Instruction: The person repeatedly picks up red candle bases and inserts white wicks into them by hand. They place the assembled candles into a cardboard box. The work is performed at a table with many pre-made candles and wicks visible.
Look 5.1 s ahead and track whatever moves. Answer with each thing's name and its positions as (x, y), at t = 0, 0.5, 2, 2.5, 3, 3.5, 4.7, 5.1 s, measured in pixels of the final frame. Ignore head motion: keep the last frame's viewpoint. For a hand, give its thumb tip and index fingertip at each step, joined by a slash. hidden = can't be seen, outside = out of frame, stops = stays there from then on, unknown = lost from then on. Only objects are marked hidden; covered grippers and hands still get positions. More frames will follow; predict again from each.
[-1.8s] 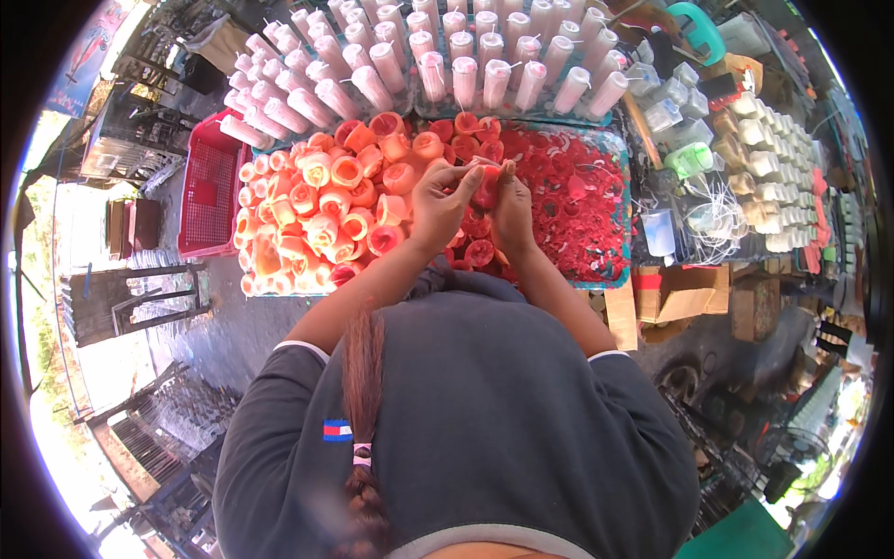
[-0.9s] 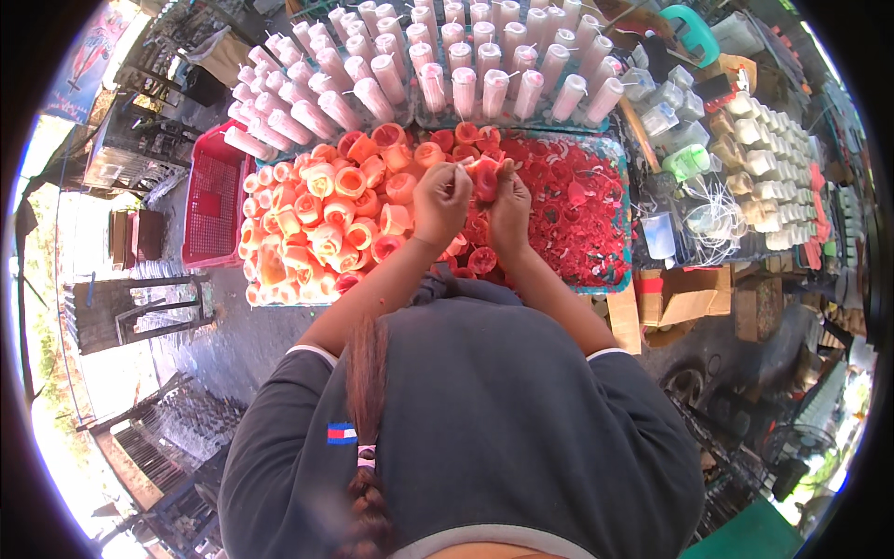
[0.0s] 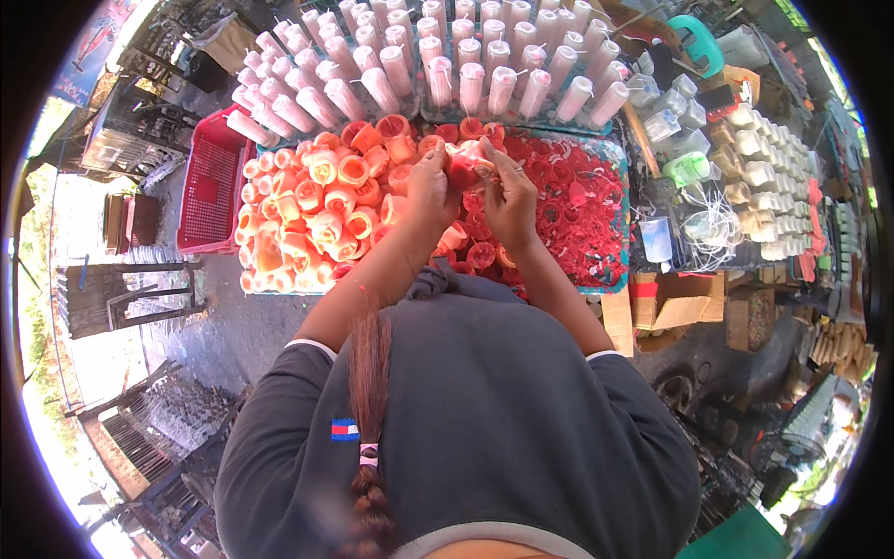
orange rose mold: (468, 157) (466, 173) (399, 130) (401, 149) stops
red rose candle: (462, 170) (474, 188) (533, 210) (581, 195) hidden hidden hidden hidden
orange rose mold: hidden hidden (510, 253) (510, 253) (506, 220) (507, 223) stops
left hand: (438, 144)/(453, 139) (445, 160)/(465, 158) (393, 105)/(394, 116) (519, 222)/(511, 203) (471, 189)/(463, 182) (460, 209)/(453, 204) (458, 238)/(449, 213) (465, 240)/(453, 215)
right hand: (478, 171)/(481, 144) (493, 159)/(471, 160) (524, 219)/(532, 216) (576, 200)/(596, 186) (482, 260)/(486, 238) (479, 264)/(482, 249) (487, 265)/(491, 246) (517, 204)/(525, 188)

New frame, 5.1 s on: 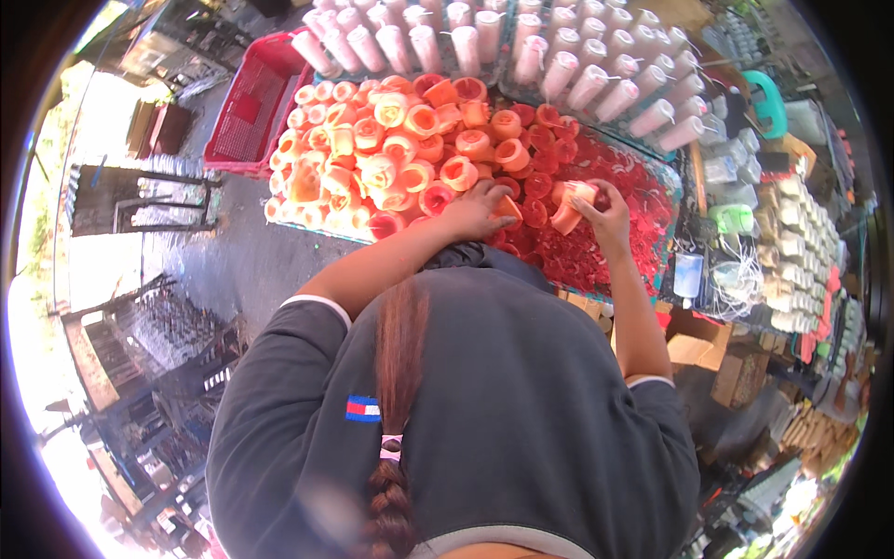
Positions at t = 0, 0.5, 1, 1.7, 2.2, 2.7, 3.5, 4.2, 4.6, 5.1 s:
orange rose mold: hidden (533, 192) (548, 152) (561, 148) (541, 144) (545, 174) (524, 159) (515, 129) (511, 121) (511, 121)
red rose candle: hidden (539, 189) (560, 144) (569, 142) (543, 150) (557, 202) (534, 186) (638, 238) (646, 219) (646, 219)
left hand: (514, 221)/(506, 192) (537, 200)/(527, 180) (546, 152)/(542, 141) (558, 147)/(562, 139) (517, 121)/(534, 131) (529, 140)/(545, 153) (522, 139)/(522, 140) (521, 121)/(514, 123) (555, 191)/(551, 185) (527, 180)/(522, 178)
right hand: (574, 201)/(584, 187) (536, 211)/(548, 182) (569, 155)/(551, 139) (579, 155)/(573, 136) (566, 152)/(556, 142) (563, 162)/(550, 155) (519, 197)/(514, 195) (622, 236)/(642, 241) (542, 204)/(565, 172) (557, 222)/(570, 199)

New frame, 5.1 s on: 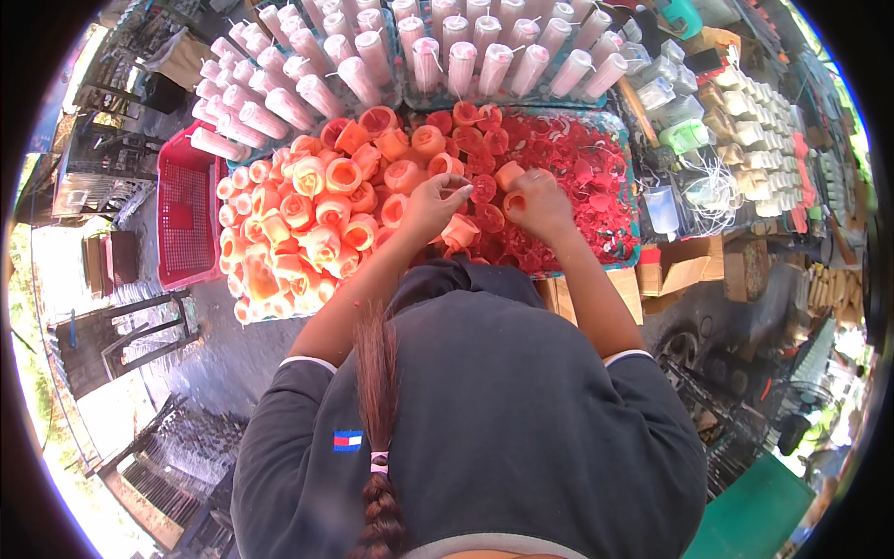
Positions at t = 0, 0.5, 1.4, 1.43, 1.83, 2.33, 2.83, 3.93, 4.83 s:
orange rose mold: hidden hidden (479, 183) (481, 184) (481, 177) (484, 169) (485, 152) (480, 150) (477, 183)
red rose candle: hidden hidden (479, 179) (481, 179) (481, 177) (485, 167) (484, 159) (474, 159) (476, 208)
orange rose mold: (515, 205) (547, 186) stops
left hand: (470, 189)/(465, 187) (483, 229)/(475, 212) (483, 188)/(473, 168) (483, 190)/(471, 168) (478, 175)/(474, 158) (487, 176)/(482, 152) (468, 153)/(475, 140) (458, 139)/(471, 138) (459, 156)/(478, 165)
right hand: (516, 214)/(520, 186) (488, 228)/(493, 204) (499, 177)/(475, 172) (499, 176)/(475, 172) (498, 171)/(471, 170) (512, 165)/(492, 152) (506, 153)/(493, 136) (495, 161)/(495, 138) (496, 171)/(479, 175)

